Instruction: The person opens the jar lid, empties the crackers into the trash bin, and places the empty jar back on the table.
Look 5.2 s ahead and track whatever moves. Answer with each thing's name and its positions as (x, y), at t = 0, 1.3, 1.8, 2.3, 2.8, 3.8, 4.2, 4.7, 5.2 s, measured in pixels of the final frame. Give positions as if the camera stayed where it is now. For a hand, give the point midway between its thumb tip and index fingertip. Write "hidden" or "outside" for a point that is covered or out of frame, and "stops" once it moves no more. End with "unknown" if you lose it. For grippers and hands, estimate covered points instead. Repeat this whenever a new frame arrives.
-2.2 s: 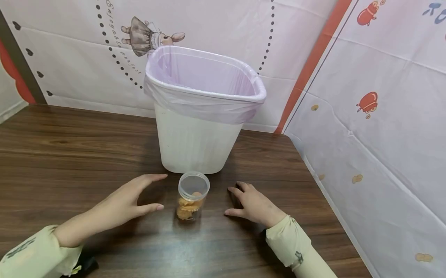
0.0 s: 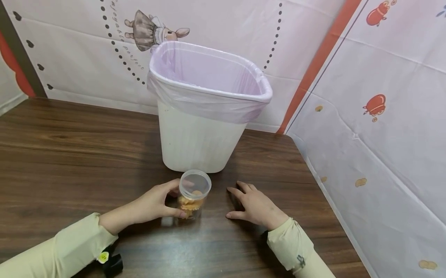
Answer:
clear plastic jar of crackers: (192, 199) (188, 196) (186, 195) stops
left hand: (187, 201) (183, 197) stops

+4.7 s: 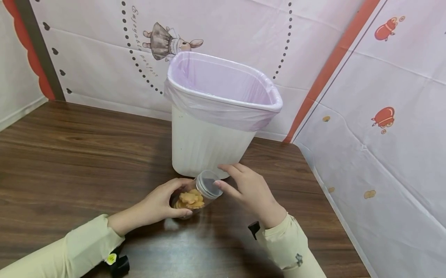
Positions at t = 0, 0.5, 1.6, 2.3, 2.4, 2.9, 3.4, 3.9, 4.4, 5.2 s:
clear round jar lid: (210, 184) (210, 183) (209, 185) (209, 186) (209, 186) (210, 186) (211, 186) (214, 188) (214, 189) (215, 192)
right hand: (213, 175) (200, 180) (199, 184) (199, 187) (199, 189) (201, 192) (203, 186) (208, 187) (207, 190) (209, 194)

